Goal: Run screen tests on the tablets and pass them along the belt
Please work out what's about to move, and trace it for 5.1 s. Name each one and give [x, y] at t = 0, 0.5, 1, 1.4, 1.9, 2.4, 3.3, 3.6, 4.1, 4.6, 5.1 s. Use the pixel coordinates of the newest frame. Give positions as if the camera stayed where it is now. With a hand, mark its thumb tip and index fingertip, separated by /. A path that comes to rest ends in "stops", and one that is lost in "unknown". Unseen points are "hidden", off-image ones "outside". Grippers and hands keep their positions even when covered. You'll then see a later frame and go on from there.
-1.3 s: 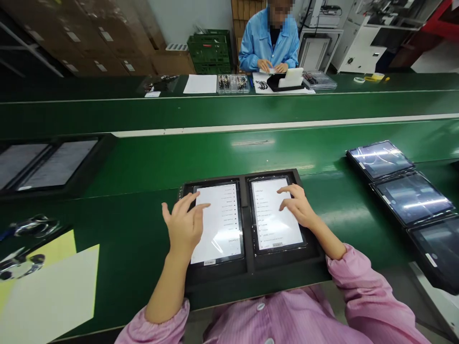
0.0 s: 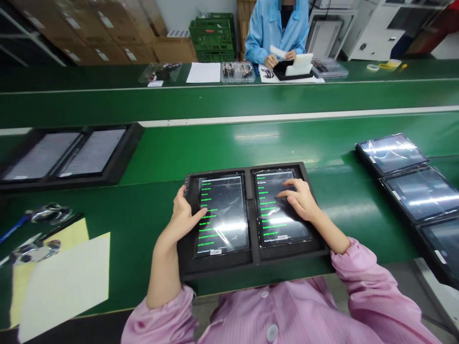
black foam tray with two tablets: [251, 215] [251, 213] [249, 228] [252, 229] [253, 228] [254, 229] [251, 231] [251, 233] [251, 232] [248, 230] [250, 235]
right hand: [287, 198]/[277, 199] [279, 206]/[272, 204] [301, 183]/[298, 169] [281, 183]/[280, 179] [281, 187]/[278, 183] [293, 179]/[287, 187] [295, 173]/[294, 181] [288, 178]/[293, 182] [281, 177]/[294, 185] [276, 178]/[292, 183] [282, 196]/[288, 183]

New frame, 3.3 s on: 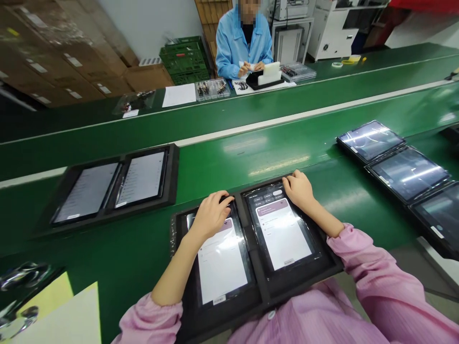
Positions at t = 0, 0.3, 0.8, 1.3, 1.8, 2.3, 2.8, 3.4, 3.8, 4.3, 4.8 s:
left hand: [229, 206]/[233, 200] [225, 208]/[231, 204] [214, 213]/[222, 208] [215, 210]/[223, 206] [224, 214]/[228, 206] [231, 231]/[231, 202] [230, 247]/[233, 202] [232, 245]/[235, 227] [232, 219]/[235, 221] stops
right hand: [284, 177]/[285, 185] [279, 183]/[285, 186] [271, 184]/[285, 189] [266, 186]/[283, 188] [277, 202]/[280, 188] [291, 208]/[288, 218] [292, 205]/[289, 214] [301, 201]/[296, 203] [302, 201]/[296, 203] [303, 201]/[294, 202] [302, 202]/[291, 197]

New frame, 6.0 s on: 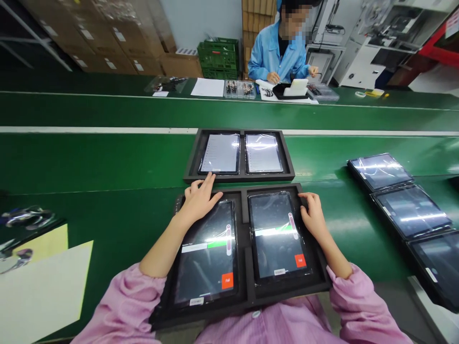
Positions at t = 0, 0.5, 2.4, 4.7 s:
black foam tray with two tablets: [245, 244] [245, 244] [245, 244] outside
black foam tray with two tablets: [242, 155] [242, 155] [242, 155] [325, 154]
left hand: [218, 191]/[214, 174] [168, 174]/[186, 194] [204, 250]/[209, 223] [284, 172]/[281, 167]
right hand: [303, 207]/[298, 197] [303, 202]/[305, 197] [301, 224]/[294, 212] outside

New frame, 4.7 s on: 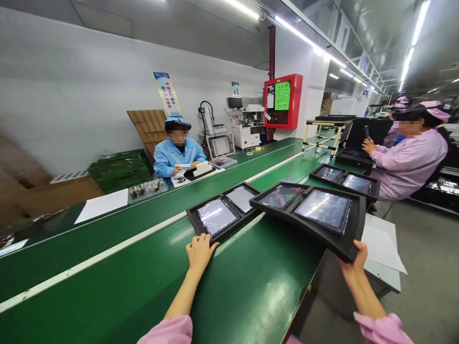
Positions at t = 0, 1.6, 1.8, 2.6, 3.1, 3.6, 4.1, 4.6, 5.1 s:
black foam tray with two tablets: [305, 205] [248, 208] stops
black foam tray with two tablets: [229, 208] outside outside outside outside outside outside outside outside
left hand: [213, 240]/[210, 237] outside outside outside outside outside outside outside outside
right hand: [350, 245]/[344, 242] [250, 279]/[243, 263] [245, 309]/[240, 276] [225, 335]/[214, 327] [227, 311]/[218, 308] [229, 300]/[220, 298] [226, 318]/[217, 306] [240, 268]/[236, 255] [251, 271]/[239, 255]

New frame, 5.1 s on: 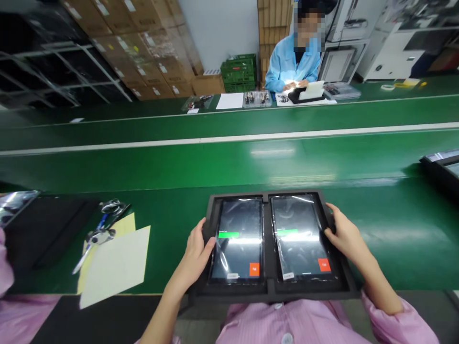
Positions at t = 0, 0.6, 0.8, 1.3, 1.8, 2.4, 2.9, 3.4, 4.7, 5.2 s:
black foam tray with two tablets: [268, 243] [267, 242] [267, 242] [267, 243] [267, 242] [263, 244] [261, 236] [261, 241] [266, 244] [266, 244]
left hand: [208, 232]/[202, 216] [253, 213]/[253, 213] [255, 211]/[251, 212] [245, 206]/[249, 205] [254, 199]/[261, 197] [249, 197]/[254, 201] [244, 200]/[251, 199] [248, 205]/[254, 199] [245, 237]/[258, 200] [252, 238]/[258, 213]
right hand: [328, 222]/[323, 201] [292, 206]/[292, 208] [295, 200]/[290, 196] [306, 194]/[298, 201] [309, 190]/[310, 198] [306, 194]/[309, 198] [298, 200]/[309, 199] [295, 203]/[307, 199] [312, 233]/[306, 238] [324, 220]/[314, 214]

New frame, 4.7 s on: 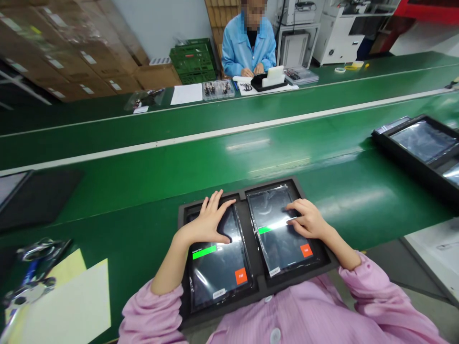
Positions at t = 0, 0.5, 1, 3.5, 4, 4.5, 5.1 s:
black foam tray with two tablets: [250, 245] [250, 245] [250, 245] [246, 210] [246, 205] [247, 214] [247, 235]
left hand: [229, 241]/[235, 201] [236, 241]/[238, 213] [238, 228]/[238, 221] [226, 184]/[219, 193] [233, 182]/[224, 192] [223, 181]/[223, 188] [226, 180]/[220, 189]
right hand: [292, 221]/[288, 226] [302, 204]/[293, 201] [303, 204]/[295, 203] unknown

